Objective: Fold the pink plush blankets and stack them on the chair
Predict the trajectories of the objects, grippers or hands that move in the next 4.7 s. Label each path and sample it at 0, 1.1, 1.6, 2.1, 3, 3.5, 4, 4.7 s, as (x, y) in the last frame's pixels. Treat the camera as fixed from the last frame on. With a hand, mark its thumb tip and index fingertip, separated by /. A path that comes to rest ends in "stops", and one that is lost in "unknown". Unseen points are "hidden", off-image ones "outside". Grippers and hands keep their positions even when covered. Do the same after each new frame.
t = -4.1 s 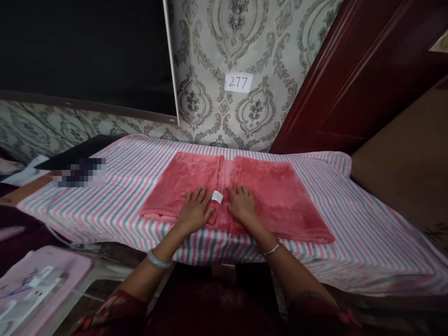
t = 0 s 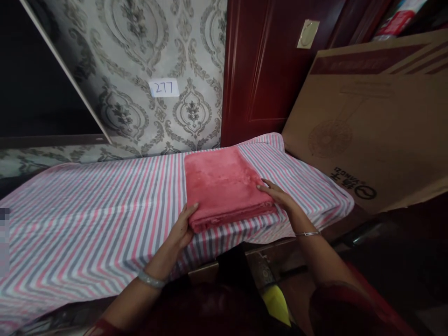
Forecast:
pink plush blanket: (224, 187) (183, 203) (179, 183) (178, 199) (178, 198) (179, 198) (173, 200) (173, 200)
left hand: (201, 203)/(199, 200) (146, 213)/(128, 205) (121, 174)/(115, 167) unknown
right hand: (256, 186)/(259, 179) (224, 171)/(224, 174) (215, 162)/(218, 162) (223, 196)/(222, 193) (225, 204)/(228, 204) (225, 204)/(229, 207) (190, 174)/(191, 163) (182, 185)/(186, 175)

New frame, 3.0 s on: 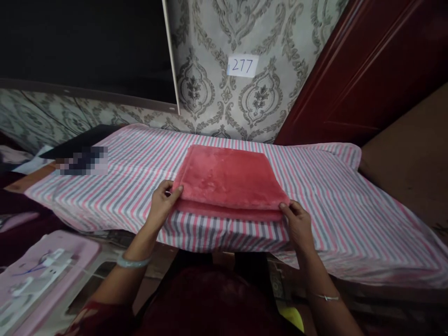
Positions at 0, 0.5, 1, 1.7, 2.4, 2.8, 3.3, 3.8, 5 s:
left hand: (184, 187)/(179, 191) (184, 190)/(173, 198) (215, 161)/(212, 149) (221, 169)/(216, 157) (219, 166)/(214, 155) (213, 147)/(208, 145) (203, 152)/(203, 149) (196, 154)/(201, 149) (230, 185)/(228, 171)
right hand: (279, 204)/(279, 205) (279, 203)/(278, 208) (248, 161)/(249, 149) (231, 168)/(234, 160) (231, 167)/(234, 158) (245, 146)/(245, 147) (247, 156)/(248, 155) (247, 156)/(249, 156) (237, 178)/(238, 167)

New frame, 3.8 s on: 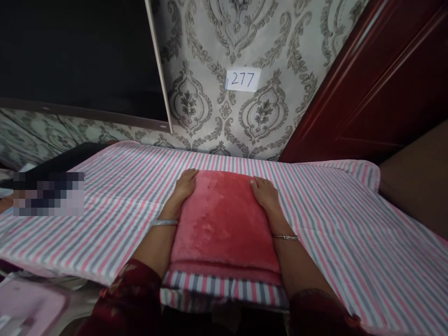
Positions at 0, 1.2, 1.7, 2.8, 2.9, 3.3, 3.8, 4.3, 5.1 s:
left hand: (192, 178)/(198, 171) (234, 225)/(231, 203) (231, 232)/(227, 208) (246, 232)/(246, 210) (253, 236)/(250, 213) (229, 237)/(222, 213) (192, 240)/(189, 216) (176, 240)/(175, 218) (170, 257)/(177, 232)
right hand: (252, 181)/(254, 178) (242, 212)/(242, 197) (241, 217)/(240, 201) (261, 224)/(257, 206) (257, 228)/(254, 209) (258, 229)/(254, 210) (259, 229)/(255, 211) (285, 248)/(279, 227) (288, 274)/(287, 243)

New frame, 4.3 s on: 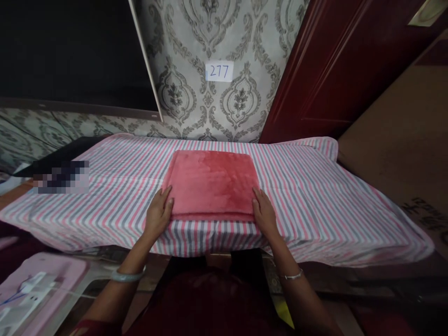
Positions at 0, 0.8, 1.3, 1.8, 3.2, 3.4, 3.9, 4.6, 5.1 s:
pink plush blanket: (213, 185) (213, 185) (212, 183) (220, 148) (212, 195) (212, 195) (212, 195) (214, 195) (217, 122)
left hand: (172, 199)/(170, 187) (169, 214)/(172, 193) (164, 210)/(171, 194) (139, 113)/(138, 95) (209, 166)/(203, 159) (194, 163)/(189, 158) (186, 161)/(180, 157) (189, 157)/(186, 160) (157, 106)/(153, 86)
right hand: (254, 199)/(252, 189) (257, 217)/(254, 194) (262, 209)/(254, 194) (300, 124)/(299, 114) (229, 167)/(230, 160) (229, 166)/(230, 160) (237, 163)/(240, 155) (247, 167)/(245, 168) (275, 123)/(281, 111)

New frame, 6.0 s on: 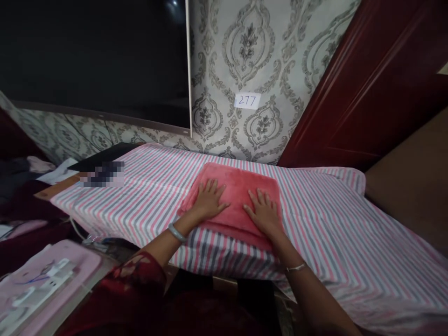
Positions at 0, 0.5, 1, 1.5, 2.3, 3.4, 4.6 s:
left hand: (229, 203)/(225, 185) (221, 204)/(216, 188) (194, 197)/(189, 194) (191, 197)/(186, 203) (220, 174)/(216, 169) (231, 208)/(232, 192) (190, 217)/(202, 201)
right hand: (245, 203)/(250, 189) (244, 207)/(248, 194) (243, 208)/(248, 194) (245, 215)/(250, 200) (249, 181)/(255, 177) (239, 205)/(242, 192) (269, 243)/(267, 221)

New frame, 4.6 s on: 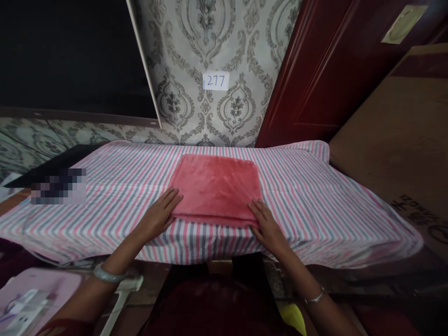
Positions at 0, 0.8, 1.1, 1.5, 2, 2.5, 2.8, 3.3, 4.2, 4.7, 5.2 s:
pink plush blanket: (216, 189) (214, 191) (213, 192) (212, 191) (213, 189) (211, 184) (220, 170) (244, 130) (206, 197) stops
left hand: (173, 215)/(183, 197) (168, 212)/(176, 196) (167, 215)/(172, 195) (164, 213)/(172, 196) (169, 215)/(173, 197) (216, 205)/(223, 191) (219, 166)/(222, 162) (194, 93)/(197, 97) (203, 169)/(199, 159) (207, 178)/(205, 167) (206, 198)/(203, 181)
right hand: (252, 223)/(248, 203) (254, 222)/(250, 204) (253, 221)/(251, 202) (254, 222)/(249, 204) (257, 220)/(250, 204) (259, 198)/(253, 187) (263, 205)/(271, 189) (271, 173)/(261, 160) (219, 169)/(222, 159) (211, 177)/(213, 168) (202, 178)/(197, 171)

